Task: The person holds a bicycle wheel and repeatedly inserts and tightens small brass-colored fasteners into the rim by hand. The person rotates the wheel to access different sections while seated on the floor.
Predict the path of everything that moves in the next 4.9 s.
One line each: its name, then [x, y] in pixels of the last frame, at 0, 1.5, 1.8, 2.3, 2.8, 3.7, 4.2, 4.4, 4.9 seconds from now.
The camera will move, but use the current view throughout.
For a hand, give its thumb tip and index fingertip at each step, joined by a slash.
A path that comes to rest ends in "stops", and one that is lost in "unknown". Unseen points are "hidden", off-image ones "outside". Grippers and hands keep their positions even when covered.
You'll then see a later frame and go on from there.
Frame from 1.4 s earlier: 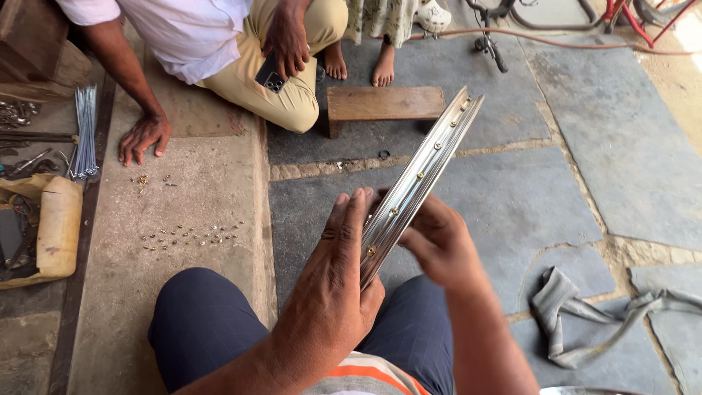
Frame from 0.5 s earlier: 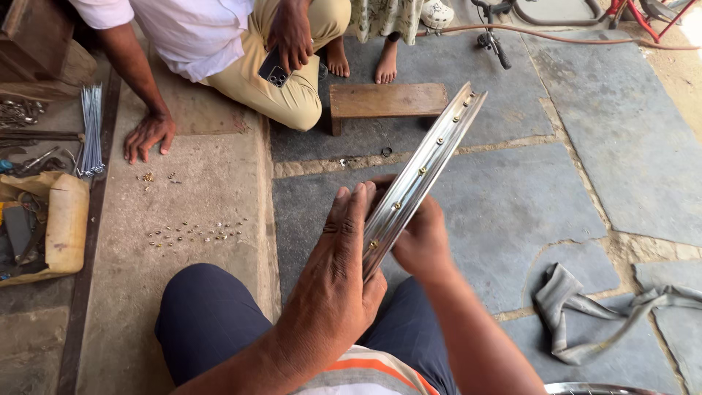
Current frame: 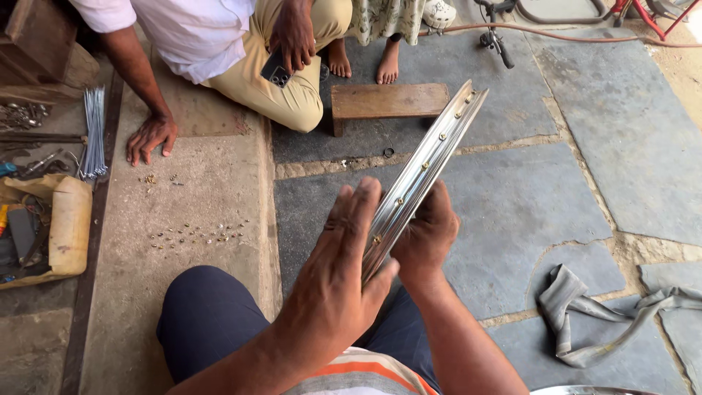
silver spoked bicycle wheel: [417, 182] [410, 183] [410, 181] [415, 179] [416, 184] [424, 198] [427, 206] [433, 196] [433, 181]
left hand: [394, 267]/[364, 188] [383, 253]/[386, 196] [383, 256]/[386, 197] [385, 255]/[367, 179] [387, 259]/[364, 186] [402, 260]/[380, 186] [404, 272]/[389, 191] [401, 274]/[389, 188] [410, 263]/[404, 173]
right hand: [388, 193]/[408, 192] [400, 213]/[422, 202] [387, 218]/[404, 197] [398, 230]/[416, 205] [394, 236]/[410, 205] [401, 207]/[422, 211] [424, 197]/[422, 179] [427, 221]/[425, 185] [437, 212]/[448, 194]

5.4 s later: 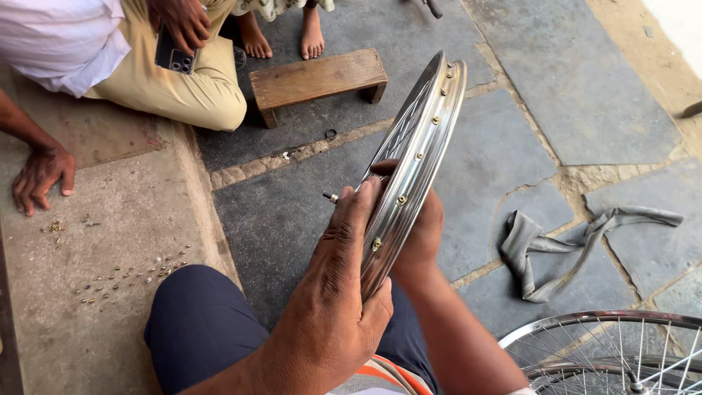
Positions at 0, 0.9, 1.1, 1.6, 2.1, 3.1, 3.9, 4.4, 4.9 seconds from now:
silver spoked bicycle wheel: [406, 181] [388, 188] [381, 185] [369, 186] [365, 180] [374, 174] [365, 173] [372, 173] [372, 170]
left hand: [392, 283]/[358, 188] [351, 300]/[356, 234] [350, 291]/[351, 225] [358, 266]/[343, 208] [358, 262]/[346, 210] [357, 262]/[354, 205] [351, 265]/[317, 191] stops
right hand: [379, 196]/[387, 168] [373, 232]/[382, 223] [365, 220]/[353, 201] [346, 186]/[365, 180] [331, 193]/[334, 172] [340, 198]/[338, 176] [348, 214]/[345, 186] [355, 221]/[340, 188] [353, 213]/[345, 184]

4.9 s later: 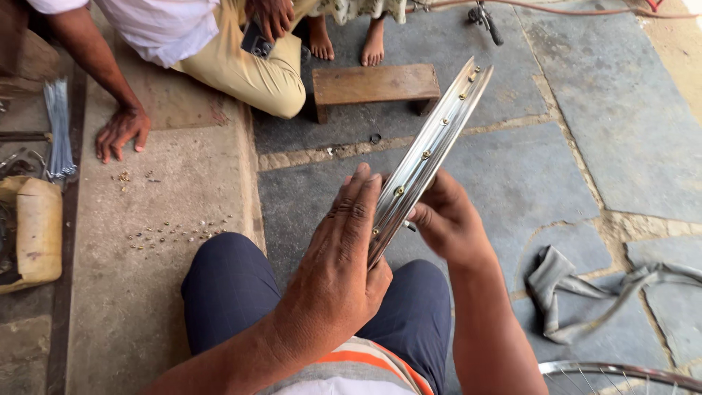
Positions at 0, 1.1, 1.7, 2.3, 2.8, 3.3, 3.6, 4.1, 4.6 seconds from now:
silver spoked bicycle wheel: [419, 168] [419, 178] [409, 184] [398, 190] [397, 187] [403, 192] [399, 194] [401, 205] [399, 192]
left hand: [381, 258]/[367, 179] [378, 266]/[363, 188] [378, 273]/[358, 199] [361, 293]/[359, 238] [355, 290]/[357, 235] [353, 284]/[361, 224] [363, 263]/[372, 202] [355, 264]/[361, 209] [357, 270]/[363, 210]
right hand: [392, 207]/[389, 179] [394, 220]/[400, 194] [383, 222]/[392, 219] [398, 228]/[372, 189] [384, 200]/[387, 191] [375, 223]/[370, 215] [382, 224]/[386, 207] [380, 233]/[388, 205] [360, 228]/[356, 193]

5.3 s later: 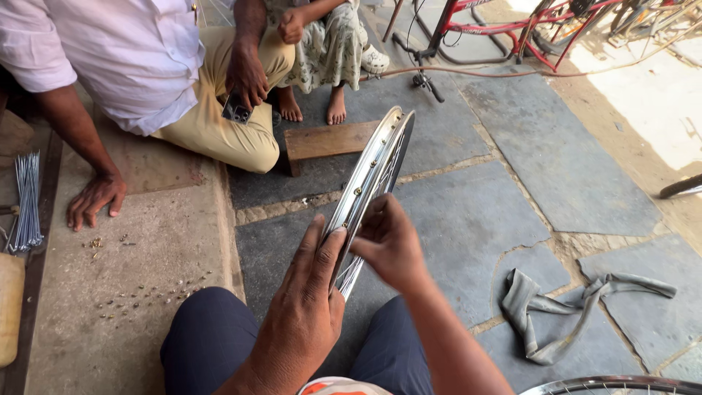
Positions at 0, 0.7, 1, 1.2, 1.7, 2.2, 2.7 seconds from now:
silver spoked bicycle wheel: [364, 204] [370, 203] [368, 202] [368, 205] [364, 199] [379, 199] [389, 198]
left hand: [336, 286]/[335, 228] [337, 283]/[337, 227] [336, 284]/[334, 227] [340, 289]/[339, 227] [339, 282]/[338, 229] [354, 286]/[332, 216] [361, 285]/[341, 211]
right hand: [345, 236]/[359, 216] [343, 230]/[363, 233] [344, 243]/[345, 232] [336, 230]/[343, 213] [358, 245]/[353, 212] [356, 228]/[378, 227] [375, 252]/[389, 241]

